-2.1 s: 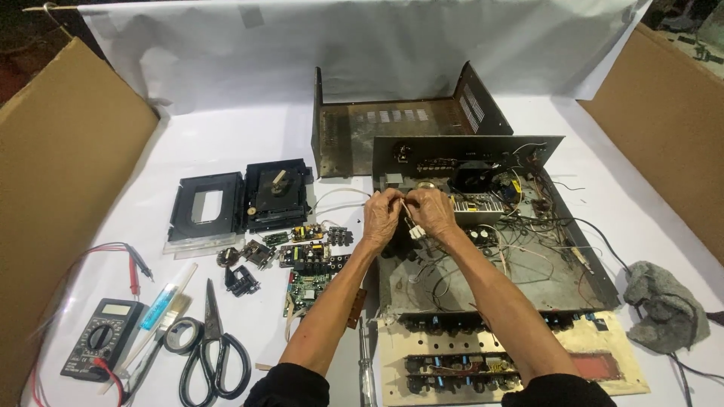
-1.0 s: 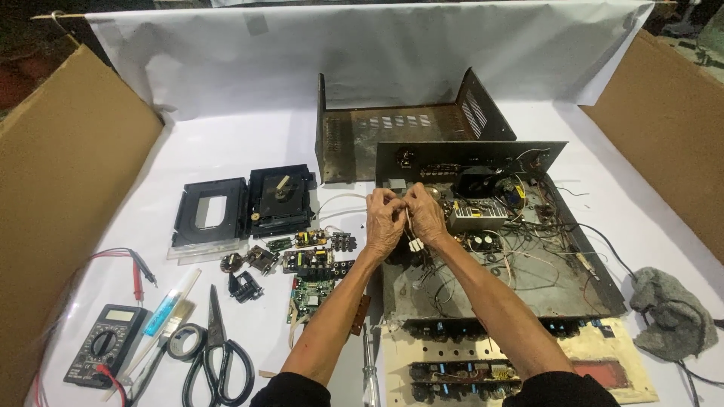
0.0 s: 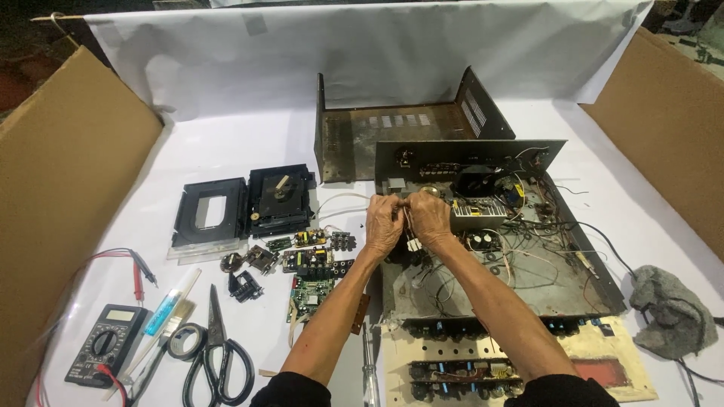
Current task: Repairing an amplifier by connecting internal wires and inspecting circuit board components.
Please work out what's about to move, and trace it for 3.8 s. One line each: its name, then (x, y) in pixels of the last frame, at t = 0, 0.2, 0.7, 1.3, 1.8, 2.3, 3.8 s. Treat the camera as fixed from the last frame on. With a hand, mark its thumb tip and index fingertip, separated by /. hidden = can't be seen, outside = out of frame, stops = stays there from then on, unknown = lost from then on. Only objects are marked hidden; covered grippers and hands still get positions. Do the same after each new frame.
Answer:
left hand: (400, 210)/(404, 208) (401, 210)/(405, 207) (400, 208)/(403, 205) (402, 210)/(403, 209) (401, 211)/(403, 210) (400, 214)/(402, 211) (433, 291)/(436, 284)
right hand: (413, 207)/(412, 204) (416, 209)/(416, 209) (410, 208)/(408, 207) (411, 214)/(405, 203) (405, 209)/(407, 208) (411, 207)/(413, 207) (428, 212)/(432, 216)

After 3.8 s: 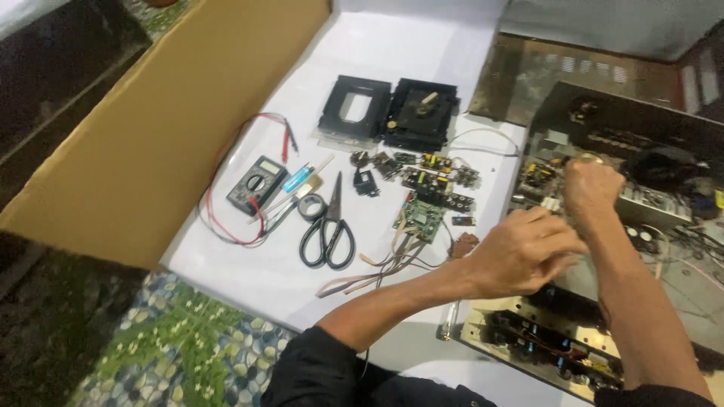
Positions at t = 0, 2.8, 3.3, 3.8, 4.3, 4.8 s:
wires with white connector: (551, 203) (555, 206) (557, 208) (575, 201) (596, 207) hidden
right hand: (580, 177)/(582, 183) (573, 164)/(578, 167) (567, 165)/(575, 165) (566, 170)/(571, 165) (590, 171)/(598, 158) (577, 173)/(577, 169)

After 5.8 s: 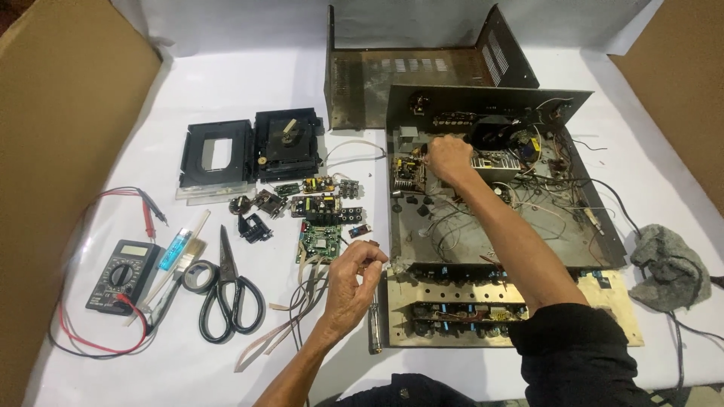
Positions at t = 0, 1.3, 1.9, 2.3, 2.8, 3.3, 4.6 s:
clear tester screwdriver: (374, 319) (374, 319) (374, 319) (374, 319) (379, 316) (380, 314) (434, 329)
left hand: (380, 259)/(387, 261) (398, 283)/(405, 281) (384, 334)/(393, 326) (316, 342)/(293, 326) (281, 325)/(282, 325) (363, 279)/(357, 274) (360, 262)/(360, 245)
right hand: (432, 160)/(440, 157) (435, 158)/(439, 166) (457, 178)/(453, 177) (443, 317)/(434, 305) (386, 347)/(380, 340) (378, 355)/(372, 351) (442, 327)/(447, 311)

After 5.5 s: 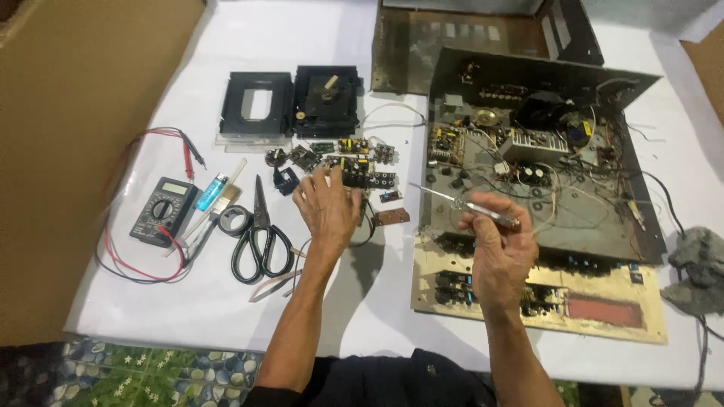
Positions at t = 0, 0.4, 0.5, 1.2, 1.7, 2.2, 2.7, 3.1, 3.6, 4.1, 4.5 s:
clear tester screwdriver: (466, 206) (446, 211) (444, 210) (461, 203) (452, 213) (458, 211) (461, 212) (465, 213) (472, 208) (466, 209) (454, 264)
power supply board with yellow transformer: (351, 167) (351, 167) (351, 167) (351, 167) (351, 167) (351, 167) (351, 166) (352, 167) (353, 155) (372, 199) (371, 213)
left hand: (356, 194)/(339, 171) (364, 220)/(342, 199) (364, 221)/(341, 204) (365, 228)/(337, 214) (367, 226)/(337, 212) (343, 200)/(333, 191) (339, 171)/(337, 156) (336, 170)/(336, 159) (340, 168)/(340, 155) (349, 208)/(343, 198) (366, 245)/(332, 194)
right hand: (482, 216)/(486, 202) (452, 219)/(458, 207) (448, 217)/(456, 207) (485, 204)/(486, 196) (463, 212)/(466, 206) (466, 209)/(470, 202) (469, 211)/(472, 205) (471, 210)/(473, 204) (488, 209)/(488, 203) (493, 215)/(489, 203) (482, 283)/(494, 274)

